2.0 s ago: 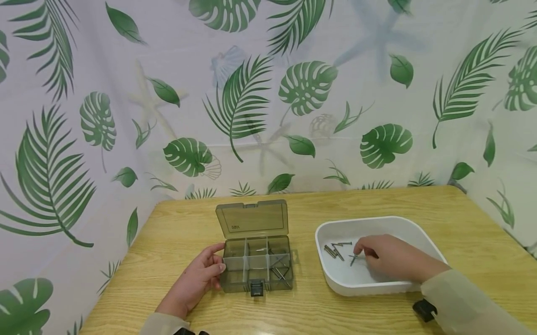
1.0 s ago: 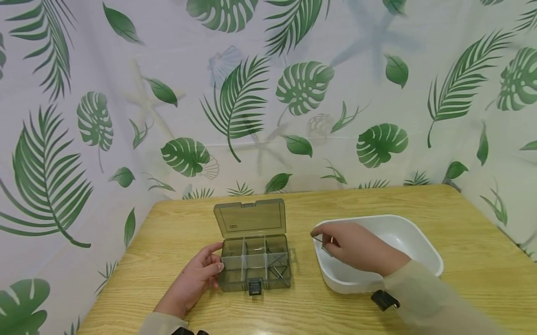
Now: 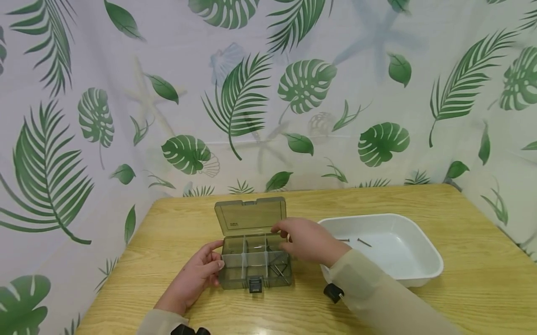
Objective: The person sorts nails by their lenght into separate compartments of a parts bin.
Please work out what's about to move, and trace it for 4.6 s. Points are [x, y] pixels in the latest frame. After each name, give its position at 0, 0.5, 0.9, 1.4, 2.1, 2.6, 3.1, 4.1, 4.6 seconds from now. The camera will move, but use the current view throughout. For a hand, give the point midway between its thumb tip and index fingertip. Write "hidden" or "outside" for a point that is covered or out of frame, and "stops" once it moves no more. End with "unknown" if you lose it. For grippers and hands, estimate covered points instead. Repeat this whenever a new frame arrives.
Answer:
right hand: [283, 233] [294, 233] [311, 232] [338, 237] [349, 246] [340, 246] [339, 243] [350, 252] [349, 248]

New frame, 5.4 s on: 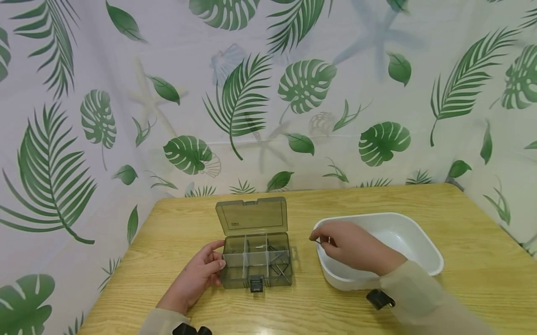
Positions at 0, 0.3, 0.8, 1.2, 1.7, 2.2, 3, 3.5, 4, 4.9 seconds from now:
metal nail: [319, 243] [299, 247] [275, 259] hidden hidden hidden hidden hidden hidden hidden
metal nail: hidden [365, 241] [365, 241] [365, 241] [365, 241] [365, 241] [365, 241] [365, 241] [368, 254] [340, 244]
right hand: [320, 235] [303, 238] [283, 246] [281, 248] [290, 244] [319, 234] [357, 233] [362, 239] [369, 248] [344, 237]

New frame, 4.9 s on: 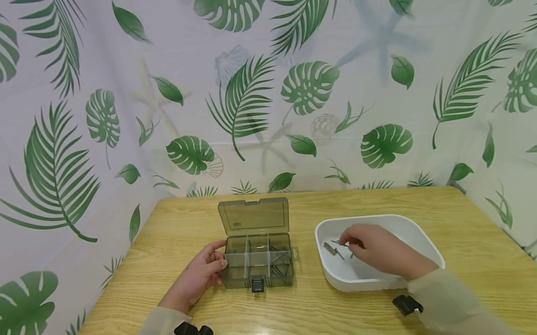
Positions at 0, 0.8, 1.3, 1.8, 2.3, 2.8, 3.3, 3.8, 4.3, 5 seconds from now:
metal nail: [342, 245] [279, 258] [261, 261] hidden hidden hidden hidden hidden hidden hidden
metal nail: [352, 255] [352, 255] [352, 255] [352, 255] [352, 255] [352, 255] [352, 255] [355, 255] [354, 257] [341, 244]
right hand: [346, 238] [292, 249] [269, 254] [269, 252] [308, 242] [344, 239] [350, 245] [357, 253] [356, 249] [342, 237]

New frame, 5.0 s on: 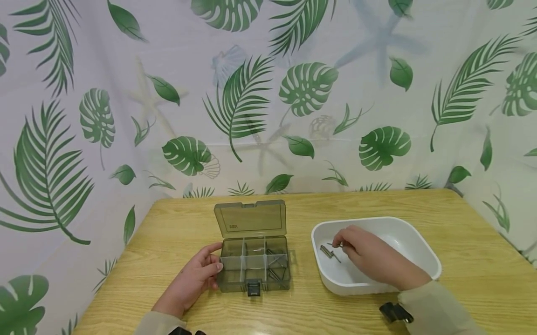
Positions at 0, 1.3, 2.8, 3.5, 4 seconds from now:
metal nail: [338, 248] [263, 253] hidden hidden hidden
metal nail: hidden hidden hidden [332, 244] [347, 260]
right hand: [339, 239] [271, 245] [313, 239] [338, 245] [351, 251]

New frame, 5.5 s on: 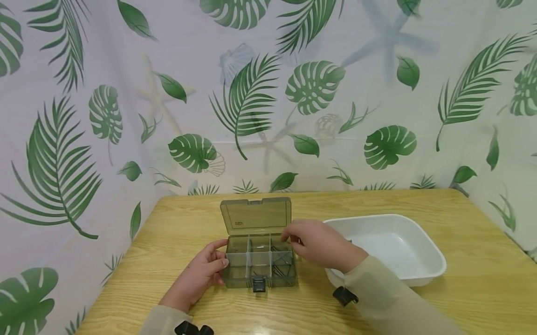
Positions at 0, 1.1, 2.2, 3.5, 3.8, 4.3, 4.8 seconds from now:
metal nail: [285, 243] [263, 239] hidden hidden hidden hidden hidden
metal nail: [344, 241] [344, 241] hidden [349, 245] [350, 249] [353, 258] [339, 245]
right hand: [293, 236] [270, 234] [324, 234] [350, 245] [353, 249] [356, 250] [339, 238]

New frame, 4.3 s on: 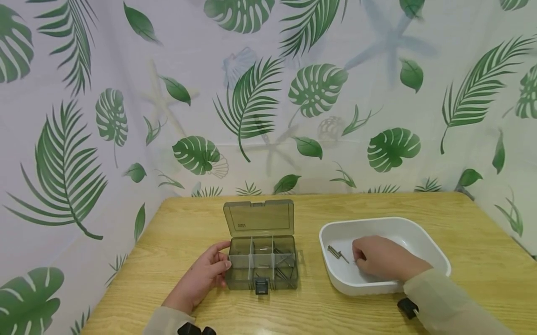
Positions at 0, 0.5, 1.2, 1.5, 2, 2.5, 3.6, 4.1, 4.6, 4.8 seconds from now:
metal nail: [357, 261] [342, 248] [280, 249] [261, 251] [240, 258] hidden [241, 271] stops
right hand: [359, 253] [342, 240] [288, 241] [270, 244] [253, 248] [250, 251] [321, 237] [342, 247] [346, 254] [348, 255]

